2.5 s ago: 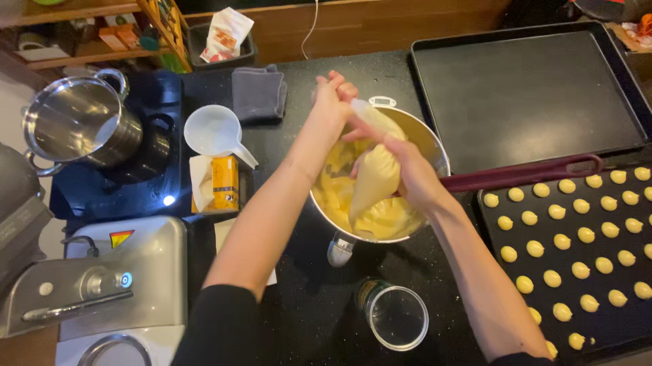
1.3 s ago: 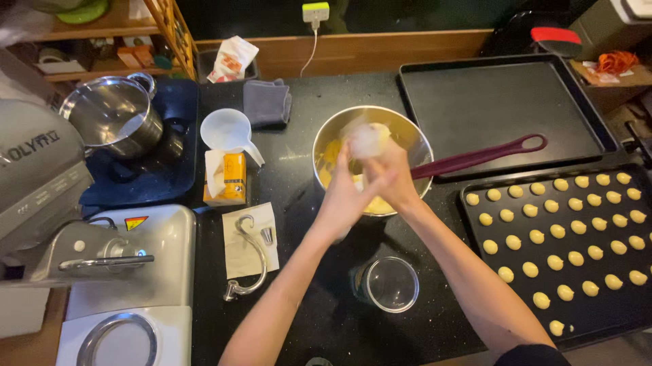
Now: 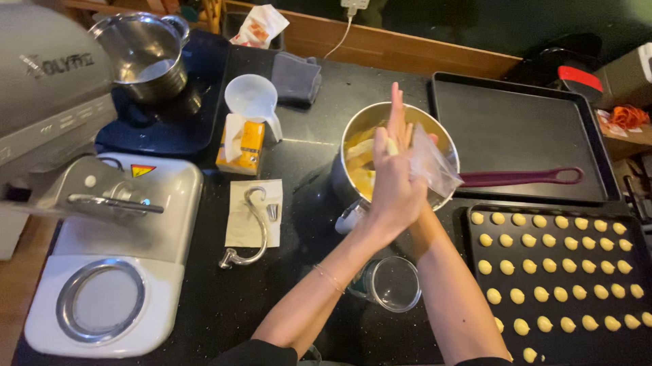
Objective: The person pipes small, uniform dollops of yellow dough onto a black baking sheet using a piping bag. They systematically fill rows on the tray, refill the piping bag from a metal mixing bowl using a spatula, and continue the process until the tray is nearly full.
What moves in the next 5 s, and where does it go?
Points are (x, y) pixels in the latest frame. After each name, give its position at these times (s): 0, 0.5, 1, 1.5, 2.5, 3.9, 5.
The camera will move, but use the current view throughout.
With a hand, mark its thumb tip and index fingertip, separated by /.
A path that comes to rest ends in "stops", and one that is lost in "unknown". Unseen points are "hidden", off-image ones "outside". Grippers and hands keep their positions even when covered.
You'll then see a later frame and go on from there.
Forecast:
clear piping bag with yellow dough: (397, 150) (405, 185) (411, 195) (436, 204) (434, 209) (478, 257) (479, 105)
left hand: (417, 173)/(435, 145) (432, 216)/(452, 187) (449, 247)/(473, 212) (502, 262)/(504, 227) (493, 261)/(495, 236) (555, 332)/(570, 296) (494, 39)/(523, 42)
right hand: (436, 136)/(401, 101) (381, 144)/(397, 101) (371, 146)/(384, 114) (394, 177)/(396, 170) (397, 172)/(392, 168) (429, 216)/(419, 209) (453, 147)/(483, 87)

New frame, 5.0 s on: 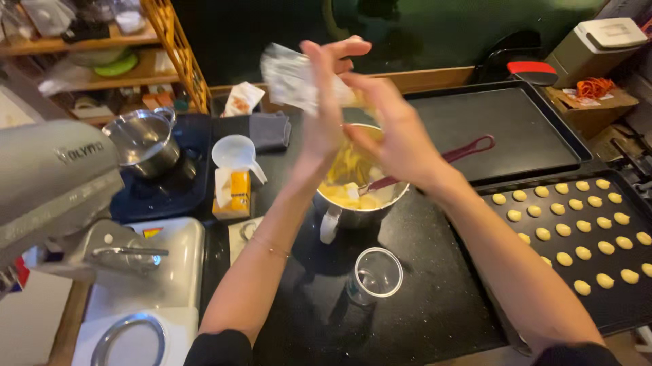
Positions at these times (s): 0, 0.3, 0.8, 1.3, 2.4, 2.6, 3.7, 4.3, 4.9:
clear piping bag with yellow dough: (341, 94) (342, 91) (343, 83) (347, 93) (369, 137) (365, 138) (371, 142) (371, 146) (422, 182)
left hand: (305, 50)/(352, 47) outside/(340, 35) (338, 11)/(341, 34) (347, 34)/(348, 49) (430, 124)/(421, 128) (429, 129)/(422, 124) (446, 128)/(437, 136) (433, 130)/(426, 139) (514, 200)/(499, 202)
right hand: (347, 129)/(346, 82) (321, 50)/(320, 61) (339, 79)/(339, 114) (338, 115)/(323, 137) (343, 128)/(339, 128) (340, 131)/(337, 131) (328, 134)/(325, 128) (331, 141)/(331, 138) (370, 168)/(368, 164)

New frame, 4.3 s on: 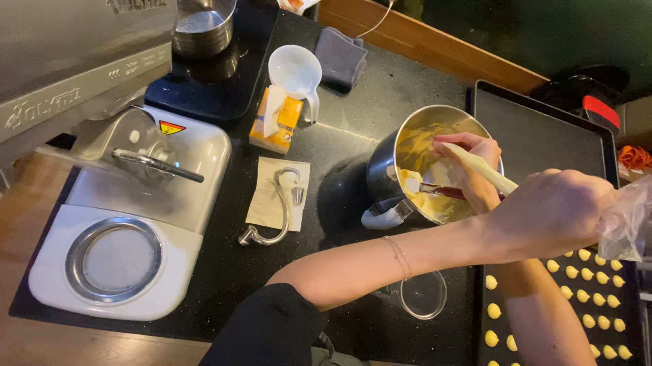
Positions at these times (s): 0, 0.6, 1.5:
clear piping bag with yellow dough: (497, 181) (528, 244) (542, 290)
left hand: (618, 215)/(590, 214) outside/(631, 320) outside
right hand: (438, 146)/(437, 141) (461, 194)/(459, 187) (495, 238)/(486, 226)

